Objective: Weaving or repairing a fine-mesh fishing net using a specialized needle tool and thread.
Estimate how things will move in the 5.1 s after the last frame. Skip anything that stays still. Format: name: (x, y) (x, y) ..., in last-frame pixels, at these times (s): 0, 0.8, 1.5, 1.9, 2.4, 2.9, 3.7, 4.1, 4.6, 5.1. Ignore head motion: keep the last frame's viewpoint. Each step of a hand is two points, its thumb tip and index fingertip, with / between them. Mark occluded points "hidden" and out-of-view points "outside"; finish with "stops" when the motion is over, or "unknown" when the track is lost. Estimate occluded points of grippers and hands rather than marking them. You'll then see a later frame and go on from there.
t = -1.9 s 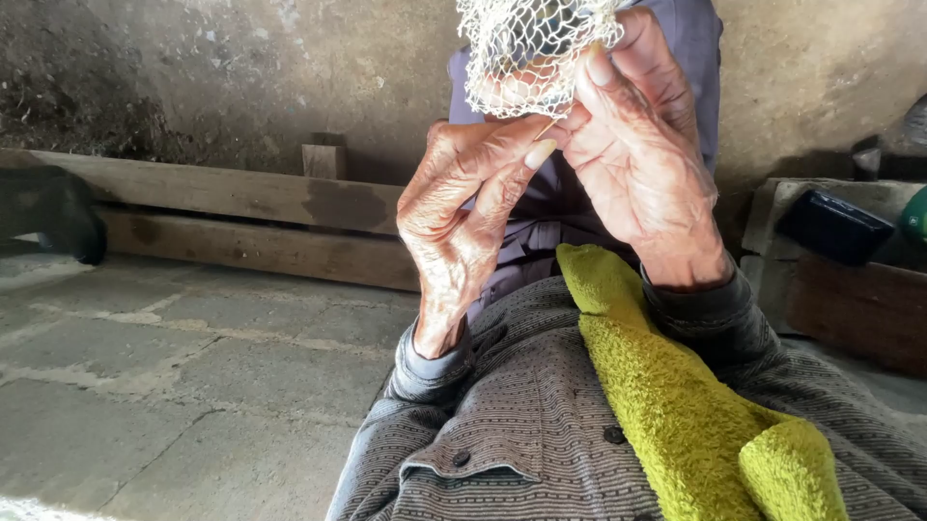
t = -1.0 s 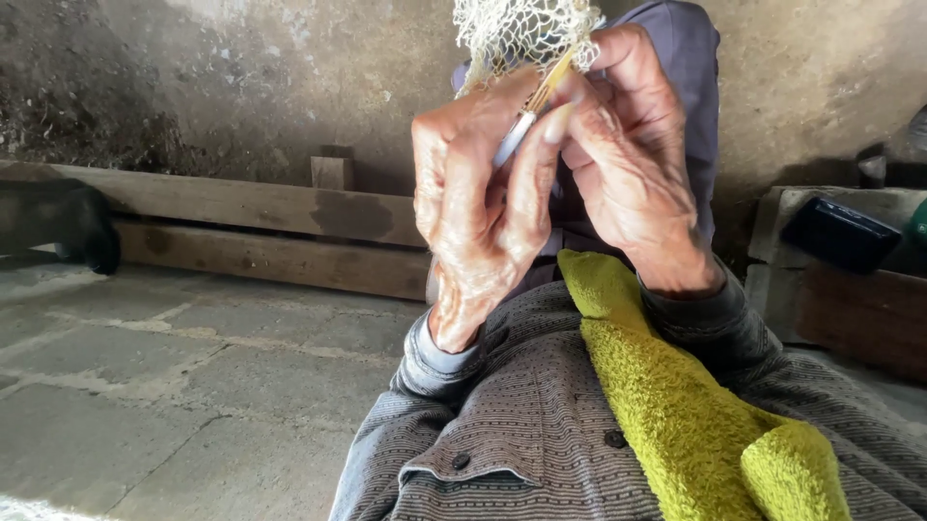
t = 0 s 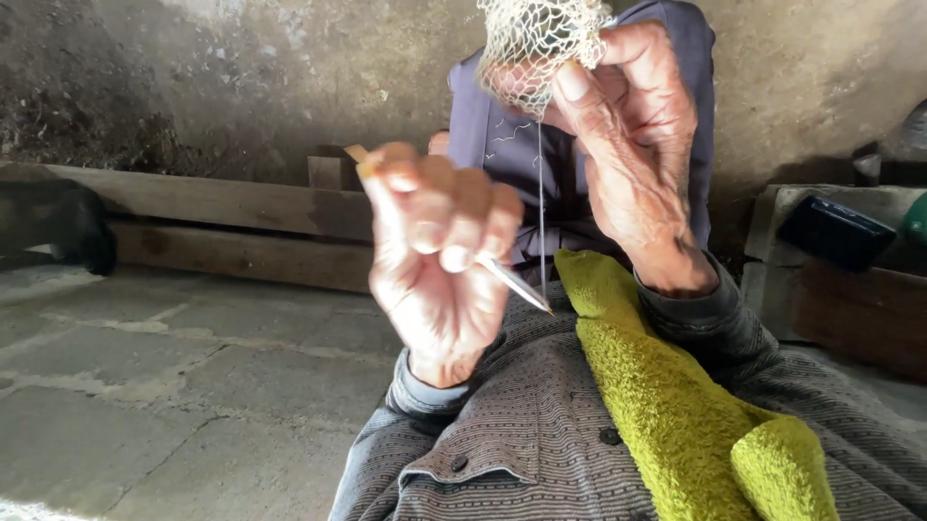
white fine-mesh fishing net: (540, 43) (539, 62) (536, 60) (540, 48) (529, 48) (522, 66) (489, 51) (477, 44) (475, 62) (476, 78)
netting needle wound with white thread: (461, 240) (487, 218) (498, 200) (497, 197) (523, 208) (531, 227) (461, 165) (456, 151) (428, 223) (453, 243)
left hand: (379, 185)/(390, 187) (434, 173)/(463, 186) (474, 179)/(517, 170) (470, 183)/(514, 168) (488, 190)/(531, 174) (508, 209)/(558, 208) (446, 113)/(463, 130) (439, 91)/(473, 98) (501, 170)/(488, 166) (532, 197)/(528, 190)
right hand: (567, 76)/(588, 62) (583, 95)/(597, 60) (553, 113)/(563, 79) (540, 100)/(575, 49) (522, 76)/(548, 71) (518, 81)/(540, 55) (518, 83)/(526, 50) (496, 116)/(533, 92) (484, 96)/(487, 63) (478, 107)/(487, 79)

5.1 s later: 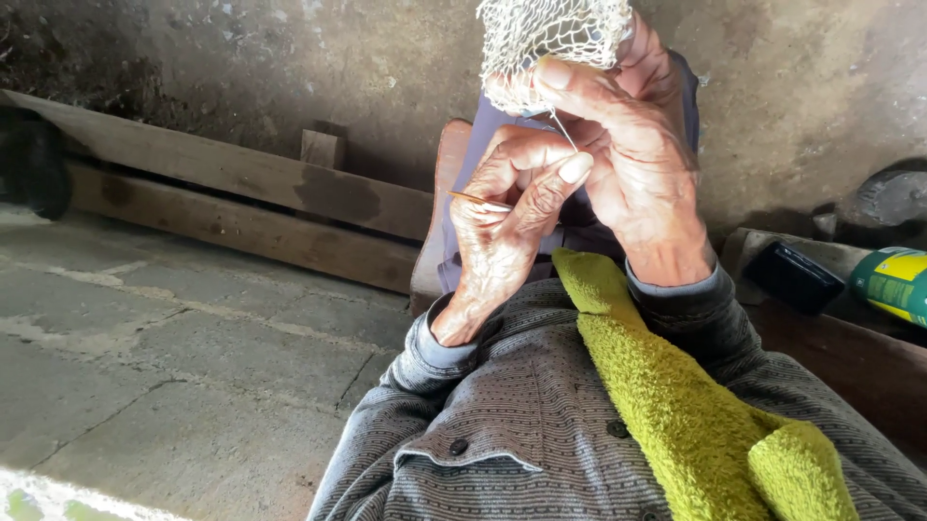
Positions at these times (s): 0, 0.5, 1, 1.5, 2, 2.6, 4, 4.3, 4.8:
white fine-mesh fishing net: (547, 41) (553, 51) (568, 52) (568, 47) (566, 54) (586, 44) (603, 54) stops
netting needle wound with white thread: (490, 205) (489, 200) (515, 211) (423, 197) (354, 230) (429, 137) (498, 123) (500, 125) (507, 118)
left hand: (578, 169)/(573, 162) (563, 160)/(564, 156) (483, 159)/(523, 183) (345, 192)/(410, 178) (335, 254)/(326, 166) (429, 160)/(452, 143) (577, 100)/(558, 118) (582, 103)/(572, 101) (585, 99)/(580, 90)
right hand: (544, 70)/(557, 45) (561, 77)/(570, 44) (576, 72)/(588, 49) (573, 77)/(619, 57) (569, 76)/(608, 76) (592, 62)/(630, 46) (590, 87)/(608, 74) (594, 114)/(596, 63) (601, 103)/(588, 74)

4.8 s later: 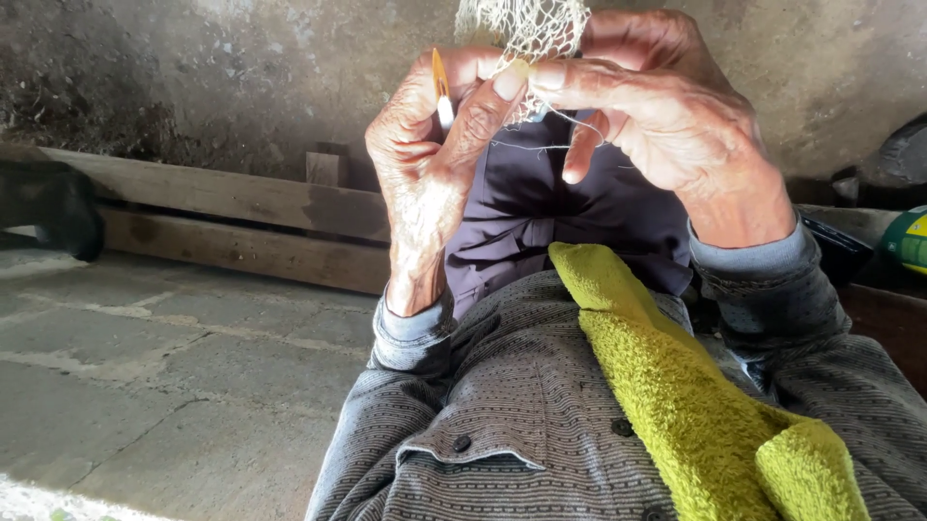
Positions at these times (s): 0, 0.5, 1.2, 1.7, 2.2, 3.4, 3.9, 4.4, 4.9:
white fine-mesh fishing net: (533, 35) (540, 25) (530, 33) (544, 24) (547, 19) (540, 14) (542, 21) (540, 9) (530, 11)
netting needle wound with white thread: (445, 109) (452, 107) (524, 192) (528, 147) (534, 92) (451, 120) (540, 90) (496, 111) (579, 136)
left hand: (514, 80)/(512, 72) (509, 77)/(496, 60) (560, 176)/(566, 173) (472, 166)/(517, 123) (516, 125)/(526, 94) (508, 90)/(524, 68) (521, 97)/(530, 65) (586, 93)/(578, 46) (645, 227)/(644, 214)
right hand: (544, 85)/(530, 58) (550, 62)/(537, 47) (553, 44)/(552, 24) (566, 38)/(558, 23) (574, 36)/(565, 24) (558, 41)/(557, 40) (554, 49)/(550, 38) (552, 70)/(556, 59) (560, 31)/(513, 27)

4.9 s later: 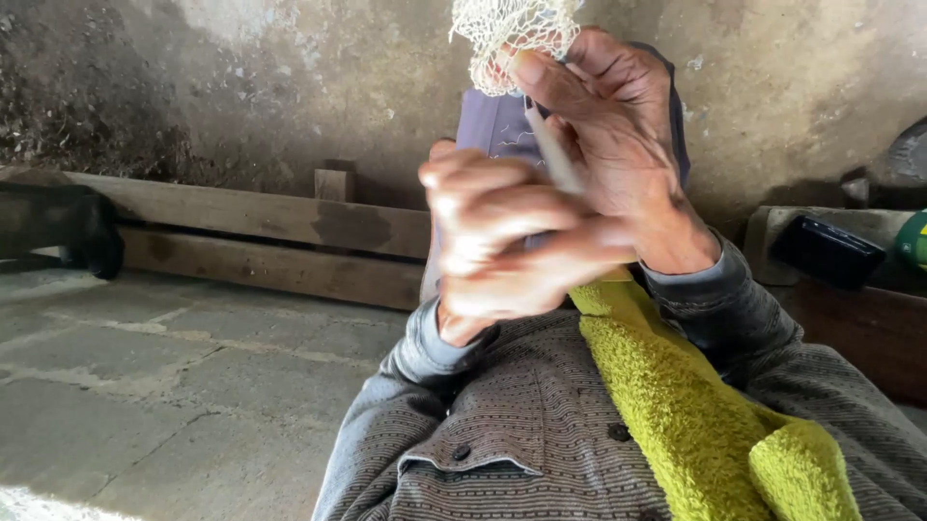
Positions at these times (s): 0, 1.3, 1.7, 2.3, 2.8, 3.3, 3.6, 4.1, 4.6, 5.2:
white fine-mesh fishing net: (513, 32) (516, 39) (516, 41) (515, 43) (523, 39) (526, 38) (531, 38) (533, 36) stops
netting needle wound with white thread: (553, 152) (420, 130) (423, 157) (451, 175) (458, 143) (404, 126) (417, 176) (413, 135) (431, 109) (432, 116)
left hand: (619, 237)/(619, 225) (328, 118)/(333, 99) (350, 111)/(360, 92) (384, 109)/(404, 96) (396, 100)/(446, 77) (334, 163)/(319, 129) (353, 232)/(341, 185) (354, 143)/(364, 95) (348, 110)/(343, 64) (350, 104)/(349, 61)
right hand: (542, 49)/(498, 47) (537, 76)/(531, 59) (533, 74)/(527, 61) (531, 75)/(526, 68) (538, 69)/(531, 64) (541, 70)/(534, 61) (546, 63)/(540, 56) (552, 57)/(548, 53) (558, 59)/(554, 54) (568, 54)/(559, 44)

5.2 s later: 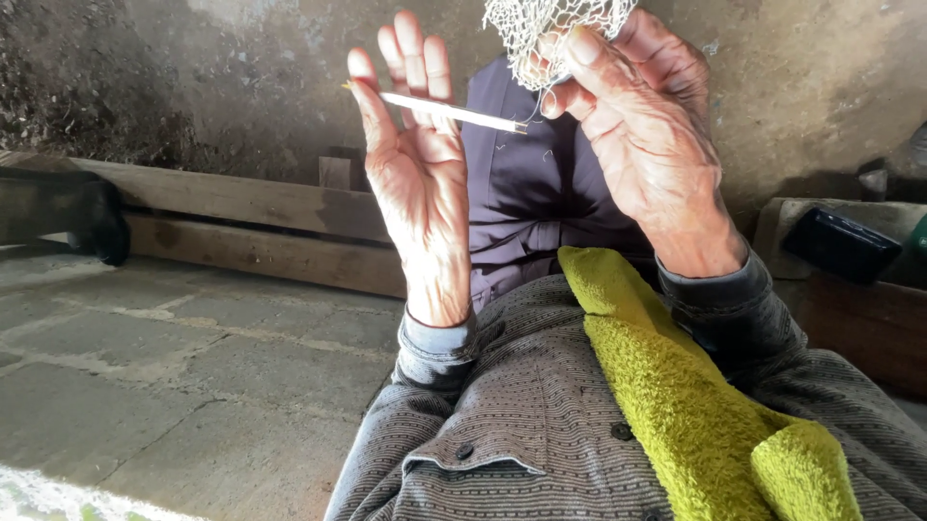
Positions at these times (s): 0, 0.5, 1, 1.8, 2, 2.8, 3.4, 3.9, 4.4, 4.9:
white fine-mesh fishing net: (550, 29) (554, 31) (558, 30) (564, 31) (566, 31) (577, 27) (594, 20) (579, 28) stops
netting needle wound with white thread: (437, 109) (437, 69) (445, 67) (445, 65) (444, 64) (436, 74) (463, 62) (461, 76) (475, 70) hidden
left hand: (354, 96)/(353, 51) (356, 70)/(354, 31) (374, 72)/(374, 40) (379, 69)/(381, 39) (384, 72)/(385, 44) (359, 58)/(371, 14) (359, 68)/(368, 20) (368, 72)/(369, 36) (383, 80)/(388, 41) (438, 169)/(441, 110)
right hand: (580, 47)/(570, 35) (584, 46)/(572, 37) (593, 40)/(581, 30) (596, 43)/(585, 20) (597, 46)/(586, 24) (610, 36)/(602, 24) (641, 10)/(640, 7) (630, 14)/(626, 31) (629, 8)/(634, 29) (608, 31)/(626, 44)

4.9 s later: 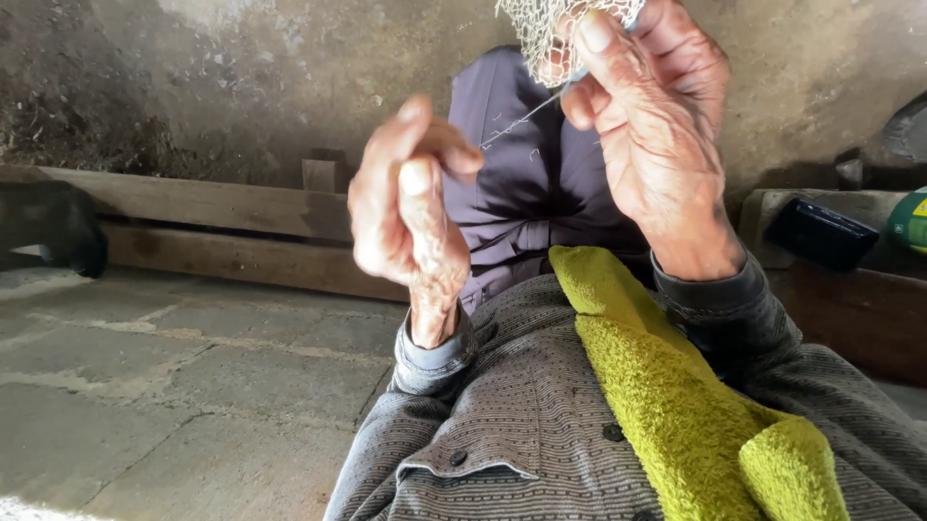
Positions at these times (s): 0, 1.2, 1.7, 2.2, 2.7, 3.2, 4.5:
white fine-mesh fishing net: (558, 29) (539, 38) (524, 47) stops
netting needle wound with white thread: hidden (442, 129) (426, 121) (516, 118) (458, 135) (461, 133) (422, 161)
left hand: (423, 177)/(424, 117) (493, 88)/(490, 86) (463, 77)/(467, 96) (491, 136)/(503, 116) (497, 127)/(505, 103) (500, 123)/(508, 96) (458, 111)/(469, 107)
right hand: (590, 32)/(609, 44) (550, 68)/(564, 54) (548, 72)/(565, 57) (549, 69)/(560, 54) (550, 67)/(552, 54) (551, 68)/(554, 51) (560, 60)/(577, 38)

